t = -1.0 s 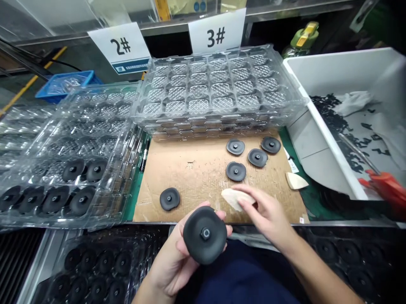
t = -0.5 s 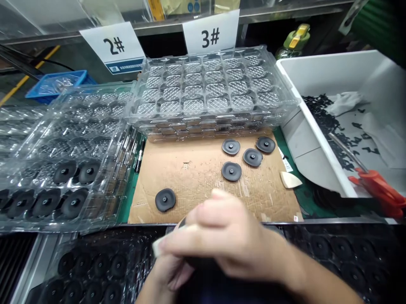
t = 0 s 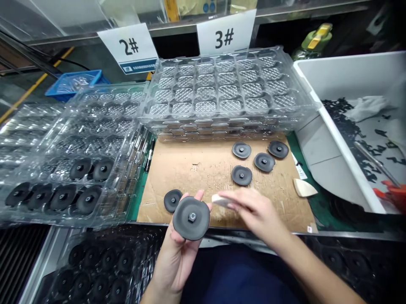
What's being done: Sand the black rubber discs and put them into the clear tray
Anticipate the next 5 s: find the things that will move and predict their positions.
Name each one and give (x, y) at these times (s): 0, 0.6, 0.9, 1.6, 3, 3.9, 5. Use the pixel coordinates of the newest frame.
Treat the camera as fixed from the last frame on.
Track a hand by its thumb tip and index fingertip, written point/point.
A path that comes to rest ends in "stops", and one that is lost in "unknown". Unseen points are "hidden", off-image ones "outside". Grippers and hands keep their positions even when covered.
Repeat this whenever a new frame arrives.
black rubber disc: (192, 218) (193, 215) (199, 226) (202, 237) (196, 222) hidden (186, 260)
cream wedge-shaped sanding sponge: (221, 201) (198, 235) (205, 244) (229, 209) (238, 198) (189, 251) (206, 191)
left hand: (175, 230)/(187, 197) (187, 225)/(189, 198) (190, 235)/(196, 201) (182, 247)/(202, 208) (180, 231)/(194, 200) unknown
right hand: (229, 203)/(217, 197) (206, 233)/(188, 220) (223, 245)/(203, 233) (240, 214)/(228, 203) (234, 210)/(225, 194) (203, 256)/(177, 249) (209, 199)/(199, 191)

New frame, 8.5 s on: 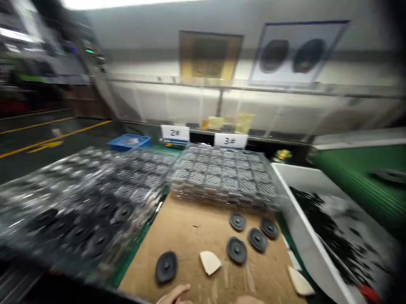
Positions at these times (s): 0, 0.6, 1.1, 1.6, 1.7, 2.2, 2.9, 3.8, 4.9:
cream wedge-shaped sanding sponge: (210, 262) (210, 262) (210, 262) (210, 262) (210, 262) (210, 262) (208, 251) (209, 253) outside
black rubber disc: (390, 177) (386, 174) (338, 242) outside outside outside (178, 279) (203, 300) hidden

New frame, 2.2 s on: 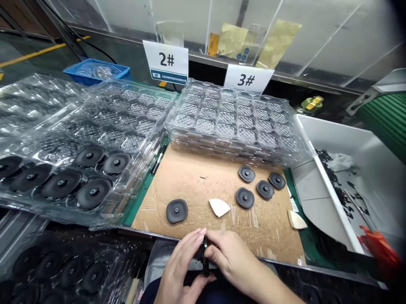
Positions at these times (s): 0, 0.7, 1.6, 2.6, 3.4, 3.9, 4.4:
cream wedge-shaped sanding sponge: (219, 207) (216, 199) (239, 213) (254, 278) (233, 202) (238, 246) (243, 223)
black rubber disc: (205, 255) (188, 224) (217, 241) hidden (227, 269) (225, 266) (210, 244)
left hand: (205, 273)/(202, 239) (175, 228)/(183, 207) (238, 240)/(232, 219) (249, 257)/(249, 253) (249, 264)/(246, 237) (231, 254)/(235, 237) (224, 247)/(216, 217)
right hand: (202, 251)/(198, 247) (218, 207)/(214, 196) (262, 239)/(245, 217) (273, 282)/(250, 276) (238, 212)/(232, 199) (272, 248)/(252, 231) (255, 235)/(234, 223)

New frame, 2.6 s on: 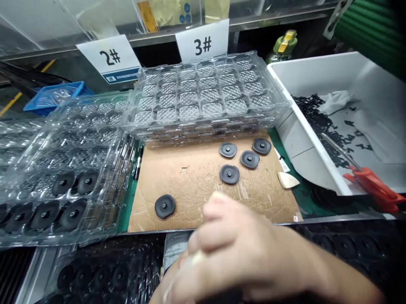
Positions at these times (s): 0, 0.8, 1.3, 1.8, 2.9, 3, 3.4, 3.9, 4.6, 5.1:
cream wedge-shaped sanding sponge: (193, 260) (214, 183) (186, 232) (192, 207) (155, 211) (168, 250) (209, 194) (206, 221) (207, 238) (182, 255)
black rubber disc: hidden (202, 246) (204, 246) (188, 230) hidden hidden (191, 244) (203, 242) (177, 228) (177, 229)
left hand: (212, 235)/(219, 230) (202, 244)/(210, 217) (189, 238)/(203, 219) (184, 233)/(185, 205) unknown
right hand: (207, 261)/(184, 261) (218, 191)/(211, 180) (220, 224)/(196, 214) (199, 216)/(177, 211) (182, 247)/(162, 230) (193, 258)/(171, 247) (222, 202)/(205, 195) (233, 225)/(214, 209) (218, 236)/(203, 221) (188, 259)/(164, 246)

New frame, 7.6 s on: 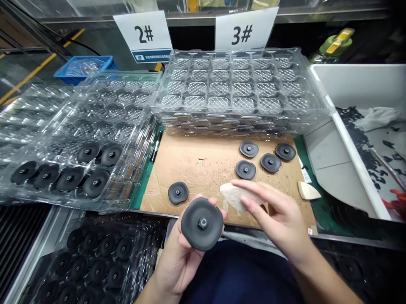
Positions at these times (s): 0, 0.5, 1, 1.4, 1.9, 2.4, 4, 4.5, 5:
cream wedge-shaped sanding sponge: (237, 196) (193, 214) (219, 236) (212, 185) (213, 182) stops
black rubber disc: (202, 224) (217, 220) (237, 303) outside outside (199, 299) (108, 205) (55, 148) (49, 145)
left hand: (190, 233)/(201, 200) (212, 249)/(218, 203) outside/(248, 273) outside unknown
right hand: (238, 205)/(227, 190) (230, 245)/(210, 223) outside/(224, 296) (215, 198)/(213, 188) (221, 233)/(214, 220) outside/(210, 290) (227, 209)/(223, 206) unknown

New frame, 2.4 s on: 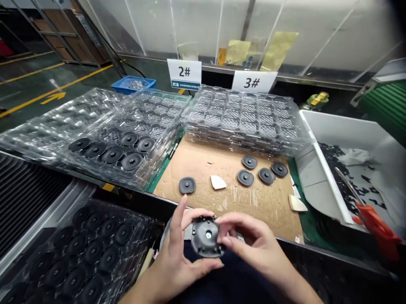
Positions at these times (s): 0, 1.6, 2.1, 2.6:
black rubber disc: (207, 236) (150, 172) (114, 132) (118, 129)
left hand: (211, 261)/(184, 200) (139, 168)/(147, 173) (108, 131)/(104, 129) (143, 213)/(149, 197)
right hand: (224, 241)/(216, 227) (227, 207)/(224, 206) unknown

